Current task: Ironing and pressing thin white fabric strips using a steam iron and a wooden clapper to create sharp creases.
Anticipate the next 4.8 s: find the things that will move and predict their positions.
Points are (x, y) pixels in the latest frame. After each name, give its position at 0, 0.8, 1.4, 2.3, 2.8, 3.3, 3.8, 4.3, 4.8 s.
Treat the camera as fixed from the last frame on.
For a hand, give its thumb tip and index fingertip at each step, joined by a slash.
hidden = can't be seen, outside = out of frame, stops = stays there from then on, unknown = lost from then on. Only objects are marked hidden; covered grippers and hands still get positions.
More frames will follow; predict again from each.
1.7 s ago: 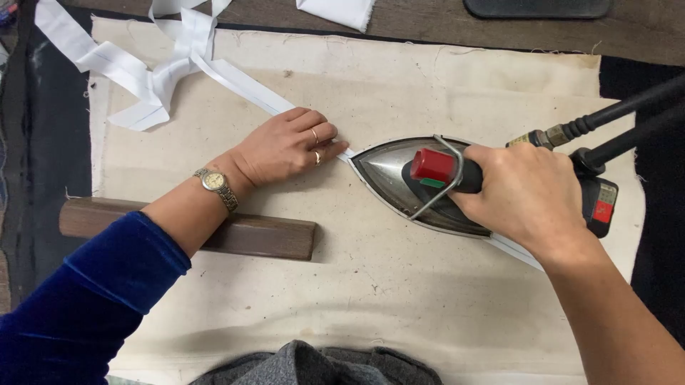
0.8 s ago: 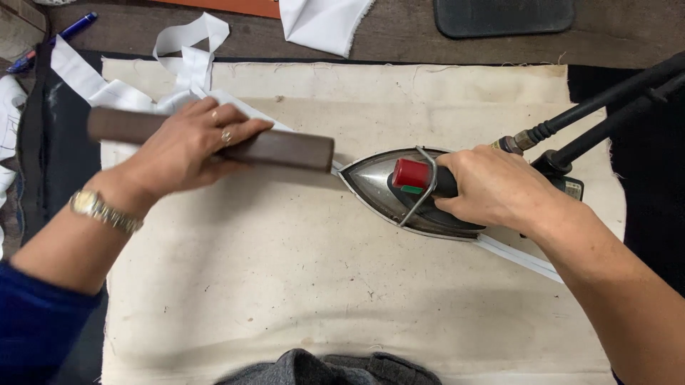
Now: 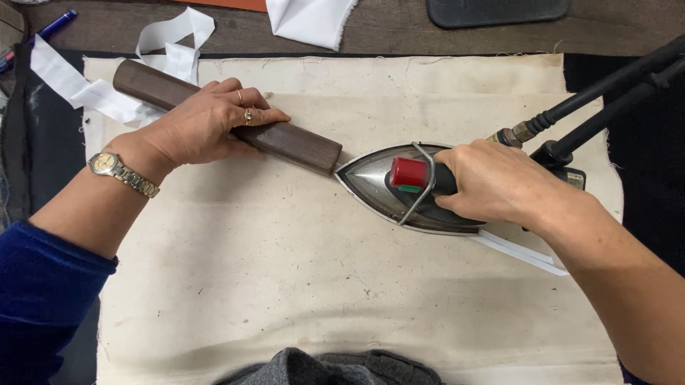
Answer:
steam iron with red button: (452, 190) (508, 206) (542, 217) (610, 212) (575, 181) (556, 163) (561, 162) stops
dark wooden clapper: (227, 118) (284, 145) (312, 158) (352, 176) (391, 194) (332, 272) (272, 263) stops
long folded white fabric strip: (503, 246) (503, 246) (503, 246) (503, 246) (503, 246) (503, 246) (503, 246) (390, 199) (454, 249)
left hand: (258, 157)/(289, 114) (308, 180)/(345, 150) (339, 194)/(377, 164) (381, 212)/(420, 182) (419, 224)/(460, 201) (370, 290)/(396, 267) (261, 157)/(267, 141) (292, 158)/(298, 119) (291, 182)/(288, 153)
right hand: (435, 200)/(449, 197) (515, 218)/(522, 221) (547, 233)/(565, 237) (602, 206)/(611, 210) (568, 163)/(580, 168) (538, 148)/(570, 126) (534, 246)/(535, 232) (548, 259)/(553, 255) (578, 252)/(577, 236)

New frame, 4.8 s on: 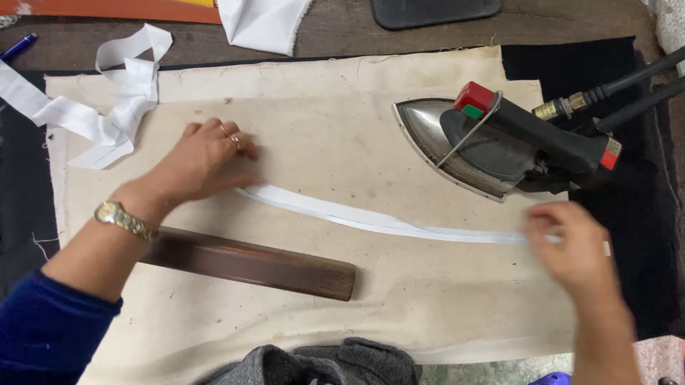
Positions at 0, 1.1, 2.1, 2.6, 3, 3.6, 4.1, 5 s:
steam iron with red button: (501, 145) (501, 145) (501, 145) (501, 145) (501, 145) (498, 143) (475, 159) (459, 162)
long folded white fabric strip: (396, 226) (381, 190) (376, 187) (377, 186) (376, 186) (376, 189) (359, 185) (342, 181)
left hand: (256, 183)/(251, 156) (340, 180)/(347, 164) (345, 182)/(344, 181) (347, 181)/(346, 180) (345, 181)/(345, 180) (338, 179)/(345, 176) (339, 179)/(345, 175) (318, 175)/(327, 170)
right hand: (531, 228)/(528, 214) (392, 192)/(387, 186) (385, 194)/(374, 184) (384, 195)/(372, 185) (383, 196)/(372, 185) (482, 135)/(496, 123) (469, 165)/(484, 154) (452, 165)/(475, 162)

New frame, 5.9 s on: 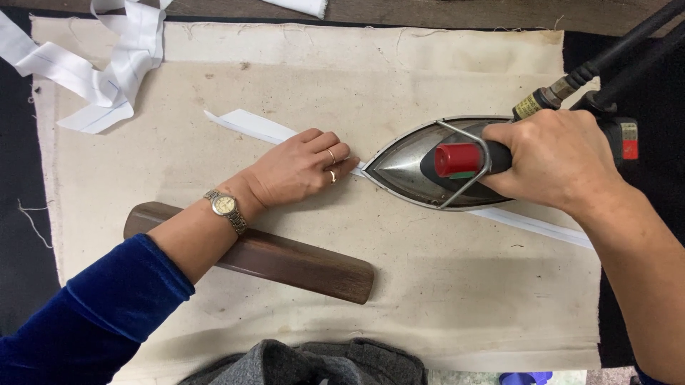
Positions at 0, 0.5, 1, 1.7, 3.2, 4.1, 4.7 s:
steam iron with red button: (490, 161) (489, 161) (487, 160) (472, 158) (454, 157) (448, 155) (432, 151)
long folded white fabric strip: (359, 170) (354, 167) (351, 165) (342, 163) (326, 156) (315, 151) (299, 146)
left hand: (343, 166)/(354, 158) (329, 156)/(338, 155) (328, 158)/(338, 154) (327, 154)/(337, 152) (310, 148)/(321, 142) (292, 138)/(300, 137) (284, 134)/(298, 129)
right hand: (486, 165)/(509, 165) (483, 164)/(506, 166) (477, 165)/(498, 160) (454, 162)/(478, 154) (438, 153)/(465, 155) (434, 152)/(454, 151) (412, 149)/(440, 148)

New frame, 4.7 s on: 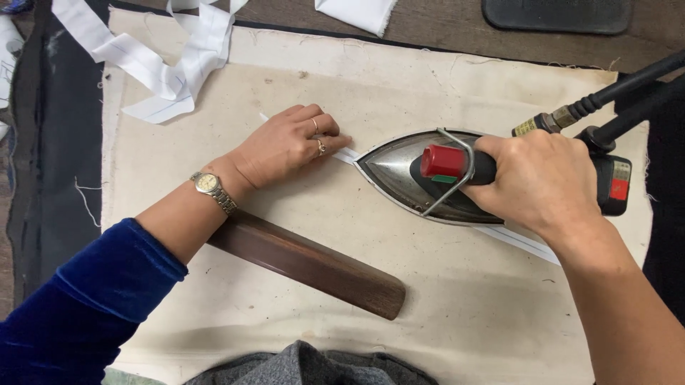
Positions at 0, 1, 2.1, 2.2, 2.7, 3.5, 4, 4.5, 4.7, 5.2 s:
steam iron with red button: (479, 176) (466, 171) (456, 169) (452, 167) (454, 169) (436, 165) (437, 163) (425, 159) (417, 156) (417, 155)
long folded white fabric strip: (348, 156) (502, 234) (493, 230) (490, 229) (490, 229) (477, 225) (474, 224) (463, 218) (458, 215) (453, 213)
left hand: (335, 143)/(349, 140) (329, 145)/(338, 139) (317, 140)/(323, 139) (315, 137)/(325, 134) (297, 132)/(306, 129) (301, 131)/(300, 129) (286, 126)/(290, 123) (287, 128)/(289, 123) (286, 127)/(287, 124) (281, 128)/(283, 124)
right hand: (460, 172)/(488, 175) (444, 167)/(477, 172) (437, 164)/(462, 165) (433, 162)/(459, 166) (431, 165)/(453, 158) (414, 161)/(439, 154) (415, 162)/(443, 161) (403, 155)/(430, 155) (395, 153)/(423, 149) (392, 150)/(423, 154)

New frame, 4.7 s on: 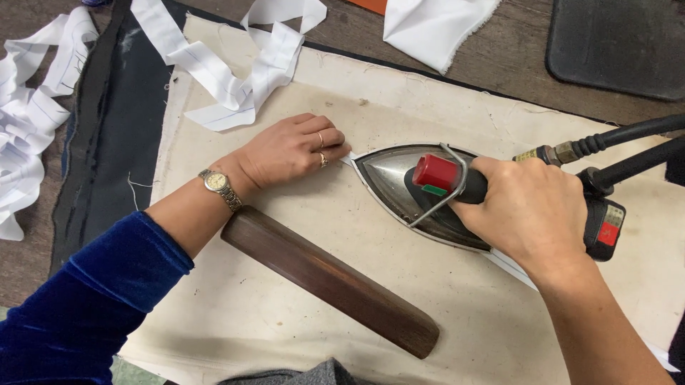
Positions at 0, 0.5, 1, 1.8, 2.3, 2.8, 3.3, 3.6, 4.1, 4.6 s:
steam iron with red button: (473, 200) (473, 199) (473, 199) (473, 198) (466, 194) stops
long folded white fabric strip: (510, 266) (507, 264) (506, 263) (505, 263) (502, 261) (502, 260) (501, 257) stops
left hand: (343, 152)/(344, 148) (340, 153)/(342, 149) (339, 145)/(349, 139) (338, 148)/(341, 144) (333, 147)/(339, 142) (326, 148)/(336, 143) stops
right hand: (451, 194)/(478, 193) (449, 190)/(479, 198) (451, 192)/(480, 198) (451, 192)/(478, 198) (445, 192)/(473, 196) (451, 198)/(462, 191) stops

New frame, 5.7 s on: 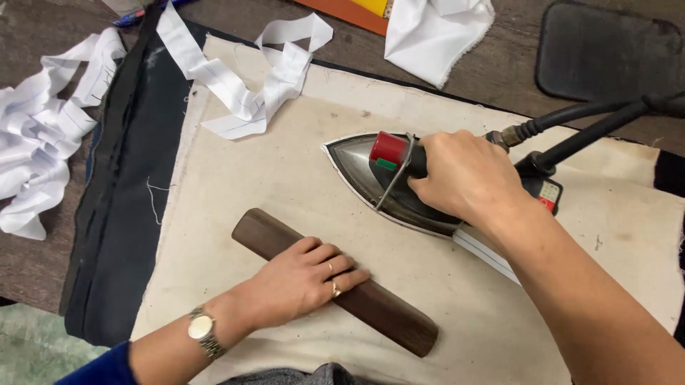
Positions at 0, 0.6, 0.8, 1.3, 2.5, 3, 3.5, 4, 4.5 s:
steam iron with red button: (433, 185) (440, 191) (445, 191) (454, 196) (501, 213) (542, 231) (569, 241) (600, 253) (630, 266)
dark wooden clapper: (335, 282) (198, 133) (220, 118) (232, 114) (278, 127) (309, 142) (329, 152) (357, 166) (376, 176)
left hand: (339, 277)/(366, 269) (224, 164)/(226, 114) (239, 147)/(248, 98) (249, 143)/(263, 98) (289, 158)/(314, 119) (320, 174)/(348, 138) (342, 185)/(369, 148) (368, 202)/(401, 166) (389, 212)/(421, 178)
right hand: (421, 177)/(437, 183) (432, 182)/(436, 174) (437, 186)/(441, 173) (445, 191)/(453, 186) (504, 217)/(510, 222) (542, 232)/(552, 240) (568, 244)/(581, 250) (585, 256)/(609, 267) (617, 279)/(640, 283)

